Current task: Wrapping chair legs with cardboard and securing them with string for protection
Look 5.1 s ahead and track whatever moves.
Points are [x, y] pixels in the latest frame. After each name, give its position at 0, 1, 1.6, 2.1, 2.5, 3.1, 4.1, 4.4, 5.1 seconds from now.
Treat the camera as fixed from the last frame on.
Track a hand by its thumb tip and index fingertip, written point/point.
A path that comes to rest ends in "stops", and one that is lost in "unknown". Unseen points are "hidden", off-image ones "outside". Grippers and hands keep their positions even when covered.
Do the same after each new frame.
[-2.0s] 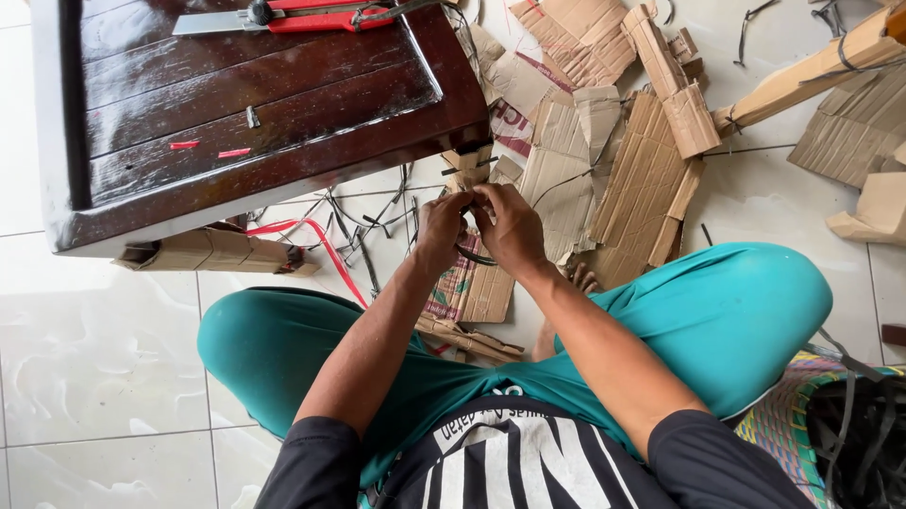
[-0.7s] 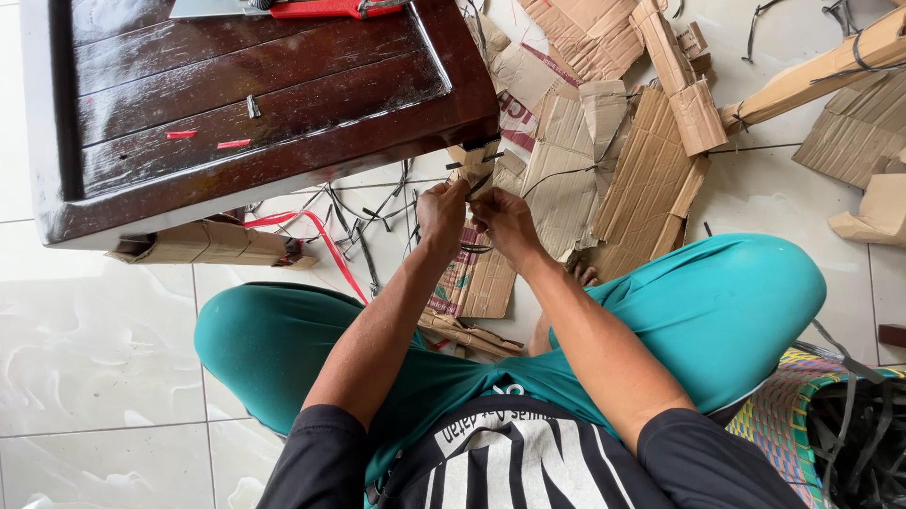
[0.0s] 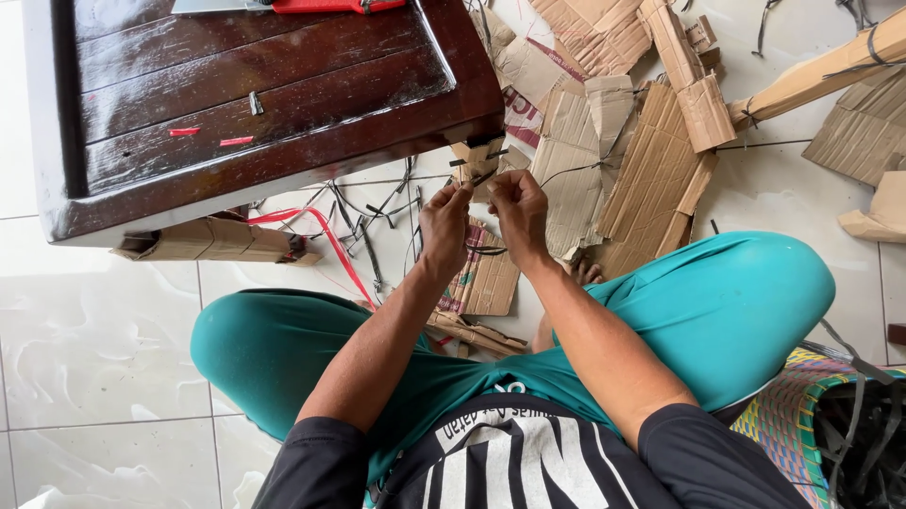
left hand: [469, 186]/[470, 189] [458, 176]/[460, 178] [479, 200]/[479, 198] [458, 178]/[456, 187] [460, 182]/[461, 178] [464, 185]/[462, 179] [443, 173]/[448, 176] [469, 193]/[472, 198] [474, 195]/[475, 193]
right hand: [488, 187]/[489, 186] [504, 163]/[501, 173] [488, 180]/[489, 186] [505, 174]/[503, 179] [500, 174]/[484, 185] [496, 174]/[487, 186] [498, 186]/[488, 182] [493, 201]/[481, 185] [504, 209]/[477, 178]

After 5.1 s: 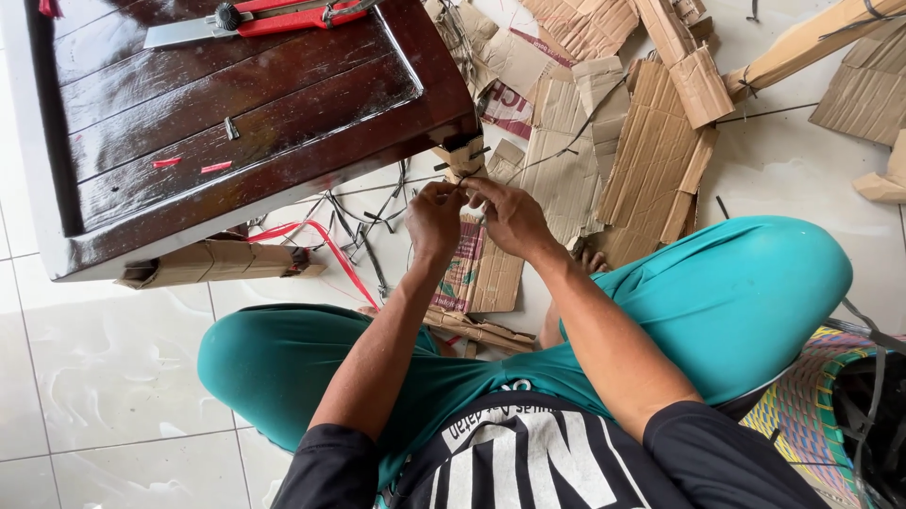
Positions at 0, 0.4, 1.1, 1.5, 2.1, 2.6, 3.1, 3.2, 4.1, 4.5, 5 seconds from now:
dark wooden chair: [238, 102] [238, 102] [238, 102] [238, 102] [238, 102] [238, 102] [238, 102] [238, 102] [238, 102] [216, 59] [199, 53]
red utility knife: [262, 20] [262, 20] [262, 20] [262, 20] [391, 28] [541, 37] [513, 199] [511, 198] [562, 178] [543, 128] [459, 39]
black string: [463, 184] [463, 182] [462, 186] [466, 182] [450, 184] [449, 188] [454, 176] [455, 173] [509, 209] stops
left hand: [462, 195]/[462, 194] [453, 193]/[453, 190] [454, 197]/[443, 178] [436, 196]/[428, 176] [458, 206]/[446, 185] [456, 203]/[465, 206] [446, 207]/[459, 210] [446, 207]/[458, 210] [398, 194]/[344, 175] [144, 159]/[172, 168] [156, 165]/[169, 197]
right hand: [492, 207]/[462, 179] [481, 206]/[457, 185] [479, 174]/[477, 180] [501, 160]/[497, 166] unknown

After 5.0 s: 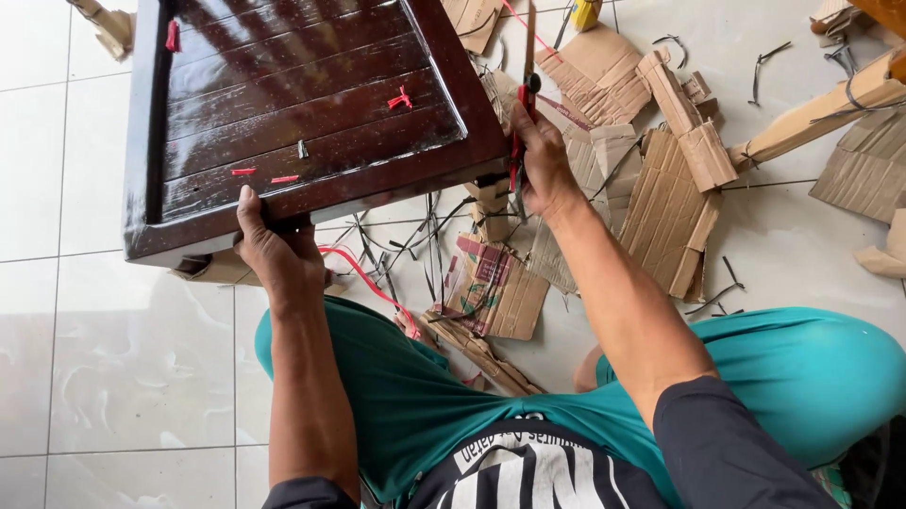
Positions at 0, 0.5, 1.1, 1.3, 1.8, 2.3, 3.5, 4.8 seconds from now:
dark wooden chair: [304, 96] [348, 84] [365, 79] [355, 79] [392, 63] [360, 52] [256, 56] [283, 94]
red utility knife: [525, 102] [582, 139] [669, 170] [622, 211] [574, 238] [591, 268] stops
folded cardboard sleeve: [687, 122] [687, 122] [687, 122] [687, 122] [687, 122] [711, 110] [715, 121] [730, 135]
left hand: [242, 185]/[241, 214] [269, 140]/[262, 169] [275, 119]/[274, 123] [295, 163]/[347, 137] [398, 186]/[426, 168] [391, 213]/[396, 179] [150, 155]/[173, 130] [472, 94]/[425, 85]
right hand: [518, 105]/[511, 128] [572, 143]/[564, 157] [625, 182]/[624, 188] [587, 224]/[591, 222] [539, 257]/[543, 253] [679, 170]/[707, 182] [637, 202]/[637, 201] [726, 165]/[725, 164]

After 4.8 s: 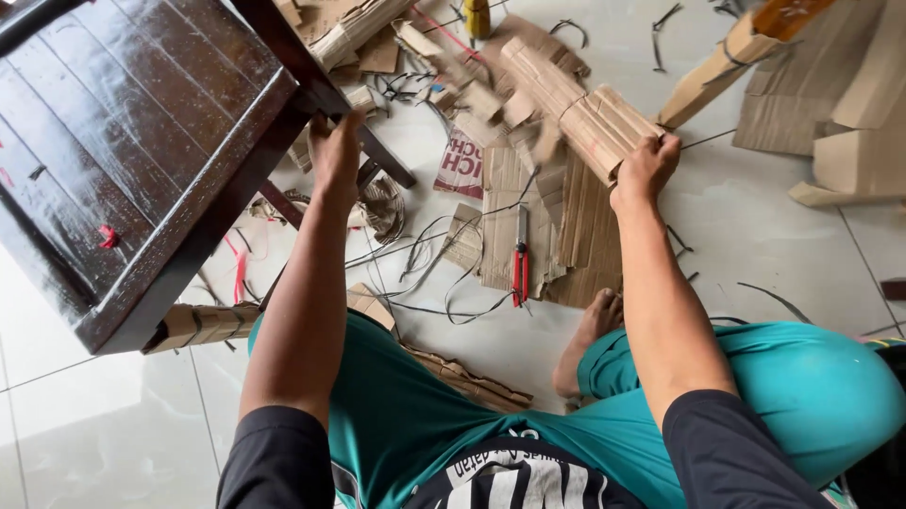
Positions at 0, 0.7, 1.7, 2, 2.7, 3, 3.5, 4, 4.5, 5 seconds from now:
dark wooden chair: [149, 156] [144, 154] [144, 154] [144, 154] [208, 143] [224, 140] [226, 142] [227, 192] stops
folded cardboard sleeve: [580, 110] [452, 181] [411, 206] [368, 221] [392, 281] [394, 282] [384, 290] [388, 279] [396, 254] [387, 239]
left hand: [369, 113]/[330, 112] [437, 177]/[432, 175] [407, 201]/[402, 187] [415, 222]/[411, 228] [435, 291]/[433, 296] [434, 300]/[433, 298] [437, 314]/[433, 306] [428, 284]/[428, 281] [430, 264]/[410, 241] [383, 236]/[382, 230]
right hand: [652, 130]/[652, 129] [553, 199]/[551, 201] [510, 207]/[511, 205] [474, 188]/[484, 171] [355, 140]/[372, 114] [380, 150]/[393, 131] [399, 195]/[415, 169] [439, 274]/[424, 242] [434, 246]/[432, 213] [434, 229]/[443, 201]

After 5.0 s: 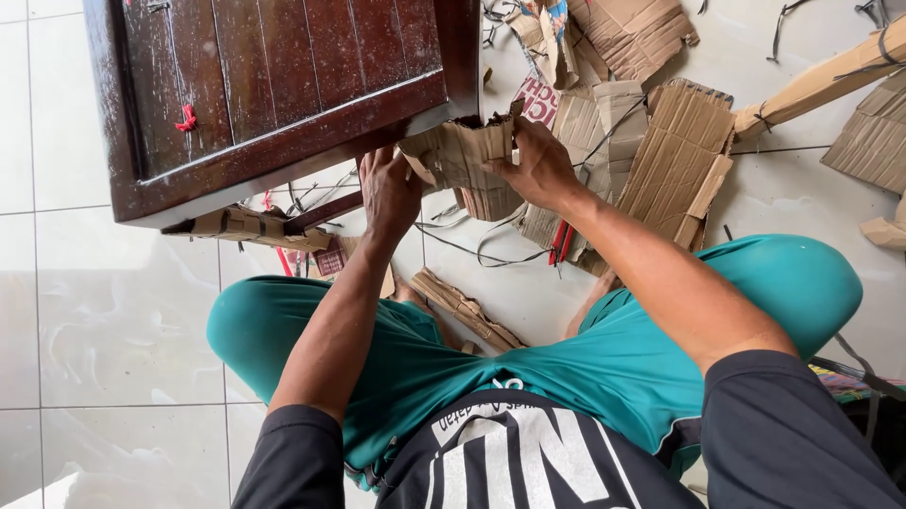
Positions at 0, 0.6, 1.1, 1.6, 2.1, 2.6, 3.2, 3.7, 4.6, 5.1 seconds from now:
folded cardboard sleeve: [467, 163] [470, 172] [458, 173] [449, 167] [466, 163] [468, 159] [472, 151] [474, 146] [476, 164] [488, 196]
left hand: [424, 168]/[423, 162] [424, 180]/[403, 162] [418, 183]/[402, 174] [479, 194]/[456, 179] [469, 166]/[401, 120] [480, 167]/[446, 115] [492, 165]/[472, 141] [477, 174]/[461, 139] [470, 172]/[462, 150] [461, 208]/[461, 207]
right hand: [483, 168]/[497, 140] [490, 172]/[506, 146] [474, 175]/[495, 148] [471, 171]/[491, 135] [478, 171]/[493, 134] [476, 166]/[481, 123] [475, 177]/[482, 116] [463, 169]/[472, 117] [484, 176]/[492, 142] [521, 162]/[523, 156]

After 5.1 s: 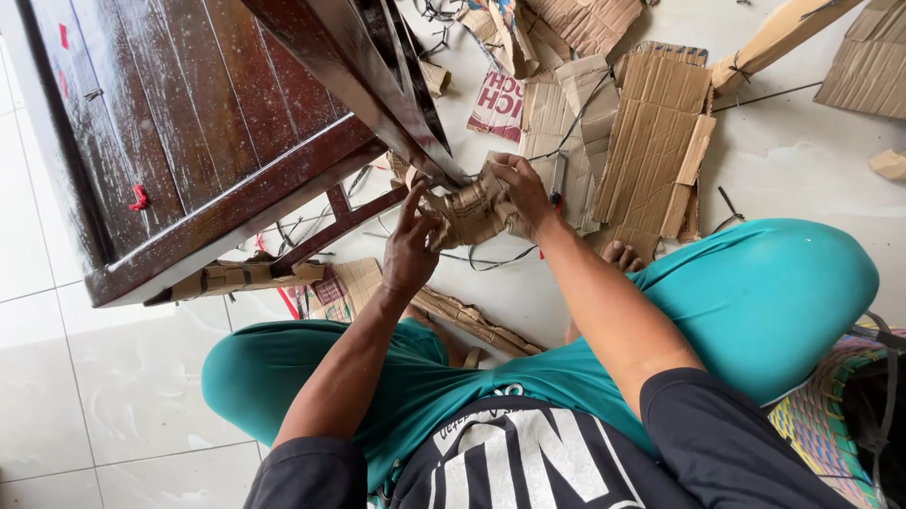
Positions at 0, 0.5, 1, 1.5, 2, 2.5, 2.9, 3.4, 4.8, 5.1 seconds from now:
folded cardboard sleeve: [464, 209] [432, 183] [430, 184] [430, 183] [420, 180] [452, 187] [495, 174] [518, 125] [453, 172] [461, 180]
left hand: [438, 226]/[438, 226] [411, 192]/[389, 169] [396, 210]/[364, 161] [364, 193]/[364, 192] [371, 194]/[338, 188] [444, 192]/[421, 175] [473, 241]/[482, 233] [468, 252]/[485, 233] [422, 190]/[409, 194] [432, 197]/[429, 191]
right hand: [492, 171]/[495, 163] [453, 197]/[454, 154] [443, 195]/[448, 142] [444, 192]/[463, 159] [435, 188]/[450, 152] [458, 197]/[461, 164] [526, 152]/[523, 154] [494, 137]/[521, 98] [474, 147]/[462, 139] [468, 139]/[464, 129]

